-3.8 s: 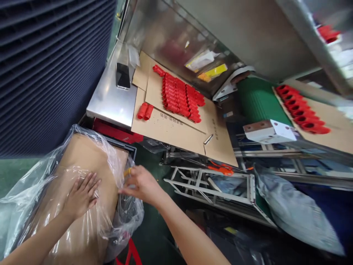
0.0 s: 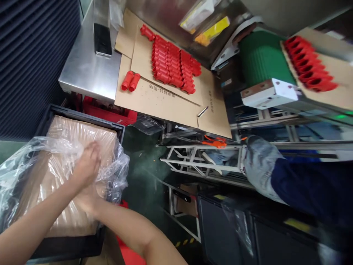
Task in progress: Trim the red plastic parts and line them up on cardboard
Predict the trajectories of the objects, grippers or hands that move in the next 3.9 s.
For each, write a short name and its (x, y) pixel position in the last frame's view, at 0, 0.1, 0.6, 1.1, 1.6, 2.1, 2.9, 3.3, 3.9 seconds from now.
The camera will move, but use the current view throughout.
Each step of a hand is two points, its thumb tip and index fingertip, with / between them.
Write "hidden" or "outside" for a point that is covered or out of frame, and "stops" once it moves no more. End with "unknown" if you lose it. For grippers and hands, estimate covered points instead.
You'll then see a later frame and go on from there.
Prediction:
clear plastic liner bag: (72, 173) (74, 173) (85, 177) (77, 176) (58, 172) (57, 179) (66, 177) (69, 177) (72, 174)
left hand: (94, 161)/(98, 149) (93, 158)/(93, 144) (84, 182)/(86, 166) (88, 186)/(88, 171) (21, 159)/outside (88, 179)/(97, 182) (53, 184)/(65, 180) (66, 185)/(77, 163) (66, 172)/(74, 168)

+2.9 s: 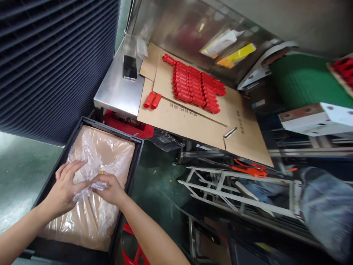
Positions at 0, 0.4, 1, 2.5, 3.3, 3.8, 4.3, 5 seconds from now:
clear plastic liner bag: (91, 183) (91, 182) (94, 181) (94, 178) (95, 179) (90, 179) (94, 183) (104, 175)
left hand: (80, 186)/(90, 185) (88, 190)/(100, 170) (89, 178)/(95, 175) (93, 167)/(92, 167) (94, 173)/(98, 172) (97, 173)/(92, 176) (86, 178)/(91, 176) (89, 264)/(91, 252)
right hand: (88, 190)/(90, 189) (101, 167)/(98, 171) unknown

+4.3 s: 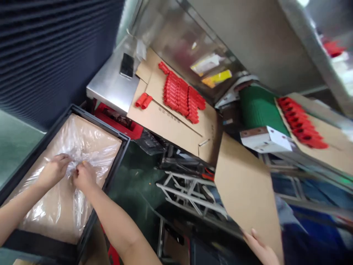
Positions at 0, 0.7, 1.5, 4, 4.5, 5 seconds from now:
clear plastic liner bag: (73, 171) (85, 166) (93, 162) (93, 151) (93, 151) hidden
small yellow label: hidden (45, 212) (46, 211) hidden hidden (191, 56)
left hand: (64, 166)/(70, 164) (55, 255)/(59, 243) (39, 225)/(40, 222) outside/(227, 262) (257, 208)/(238, 201) (231, 42)/(201, 54)
right hand: (73, 173)/(74, 173) (71, 171)/(75, 156) (80, 166)/(81, 157) (221, 254)/(207, 242) unknown

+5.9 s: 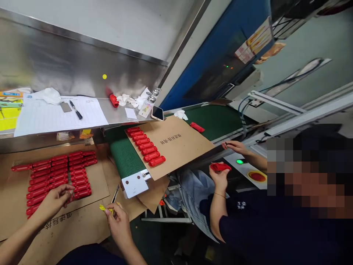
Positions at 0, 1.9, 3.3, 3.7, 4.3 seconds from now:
silver utility knife: (115, 195) (115, 195) hidden (115, 201) (93, 197)
right hand: (110, 212)/(109, 215) (106, 215)/(102, 218) (78, 207)/(76, 207) (111, 198)/(114, 197) (79, 197)/(81, 201)

